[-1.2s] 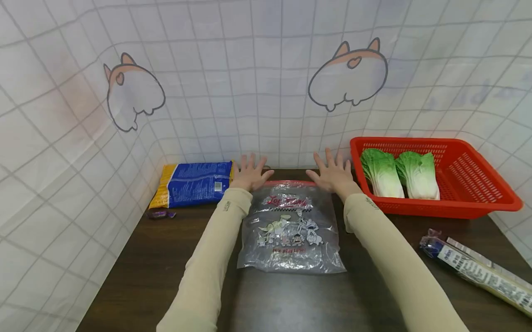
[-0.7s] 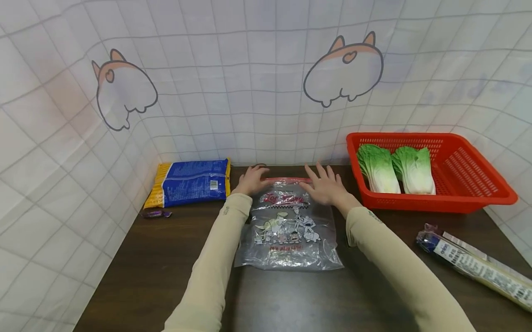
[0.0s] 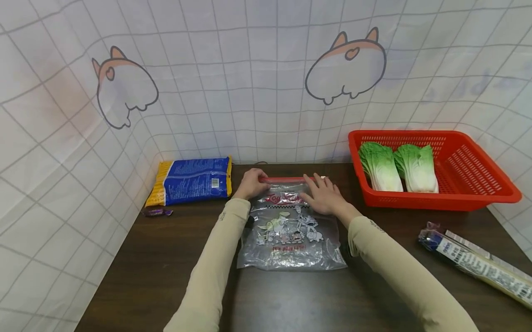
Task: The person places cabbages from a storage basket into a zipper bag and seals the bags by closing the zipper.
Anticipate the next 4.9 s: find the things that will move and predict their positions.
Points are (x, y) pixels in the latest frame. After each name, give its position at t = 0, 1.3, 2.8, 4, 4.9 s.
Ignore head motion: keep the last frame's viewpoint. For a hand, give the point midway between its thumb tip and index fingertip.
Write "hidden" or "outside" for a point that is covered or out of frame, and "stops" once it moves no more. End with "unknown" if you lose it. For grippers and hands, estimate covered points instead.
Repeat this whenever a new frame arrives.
clear zipper bag with red seal: (290, 224) (293, 228) (307, 221) (282, 190) (306, 176)
left hand: (267, 182) (270, 180) (287, 181) (298, 208) (301, 161)
right hand: (301, 184) (303, 177) (297, 178) (317, 201) (320, 189)

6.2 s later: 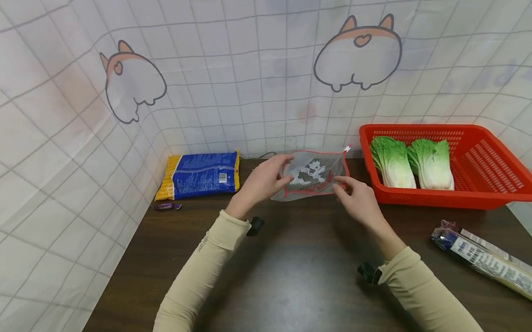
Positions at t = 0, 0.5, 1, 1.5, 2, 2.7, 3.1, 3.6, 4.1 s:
left hand: (292, 167) (289, 176) stops
right hand: (330, 182) (326, 187) (327, 189) (361, 178) (396, 157) (415, 129) (413, 126) (398, 139) (387, 159)

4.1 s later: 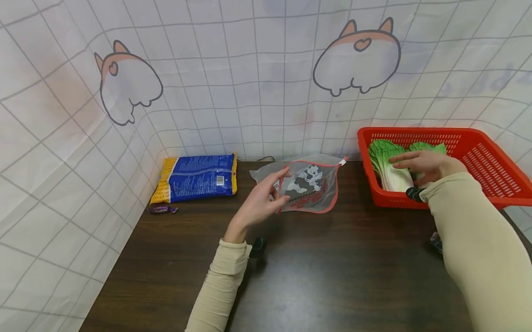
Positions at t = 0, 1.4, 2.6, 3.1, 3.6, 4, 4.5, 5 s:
napa cabbage: (391, 166) (400, 152) (377, 137) (374, 143) (370, 151) (369, 155) (361, 162) (350, 169)
right hand: (386, 163) (396, 148) (386, 143) (391, 161) (387, 171) (385, 174) (376, 178) (366, 183)

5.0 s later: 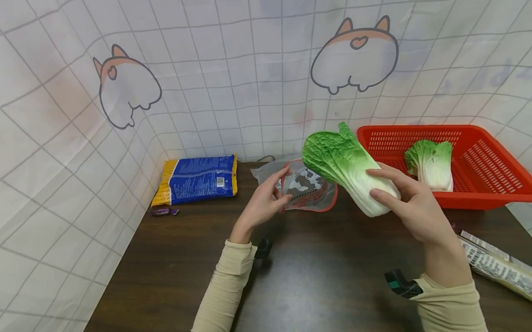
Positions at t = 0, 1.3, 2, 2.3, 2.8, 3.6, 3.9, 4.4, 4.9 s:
clear zipper bag with red seal: (299, 182) (280, 176) (288, 173) stops
napa cabbage: (349, 169) (329, 186) (327, 192) (326, 198) (325, 189) (321, 195) (320, 196) (320, 194) (316, 194)
right hand: (366, 183) (344, 196) (336, 213) (337, 220) (331, 213) (327, 215) (322, 204) (325, 196) (320, 198)

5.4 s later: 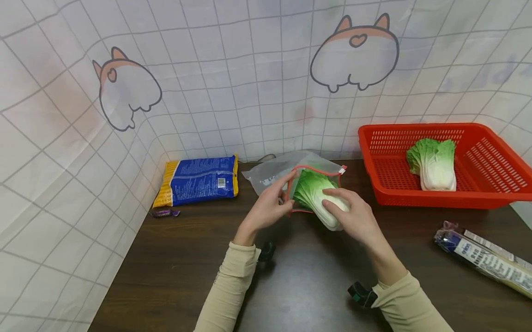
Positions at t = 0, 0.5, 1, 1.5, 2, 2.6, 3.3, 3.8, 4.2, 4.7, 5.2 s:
clear zipper bag with red seal: (290, 173) (291, 173) (291, 173) (290, 173) (289, 173) (292, 172) (297, 175) (302, 176) (303, 177) (303, 178) (304, 184)
napa cabbage: (317, 195) (313, 198) (314, 192) (310, 194) (310, 193) (313, 189) (310, 186) (315, 184) (317, 184) (316, 185) (311, 196)

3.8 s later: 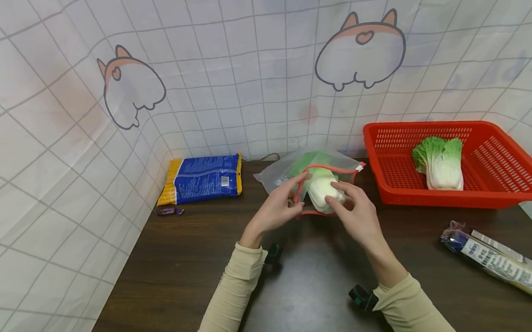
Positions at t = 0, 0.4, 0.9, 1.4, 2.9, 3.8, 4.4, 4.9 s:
clear zipper bag with red seal: (306, 175) (308, 176) (308, 177) (308, 183) (312, 188) (308, 178) (308, 175) (308, 170)
napa cabbage: (319, 183) (322, 183) (321, 184) (315, 195) (310, 195) (309, 183) (310, 179) (300, 174)
left hand: (303, 188) (306, 189) (306, 190) (299, 183) (291, 184) (269, 182) (263, 180) (250, 155)
right hand: (326, 191) (326, 191) (326, 193) (330, 192) (352, 182) (354, 154) (349, 144) (357, 136)

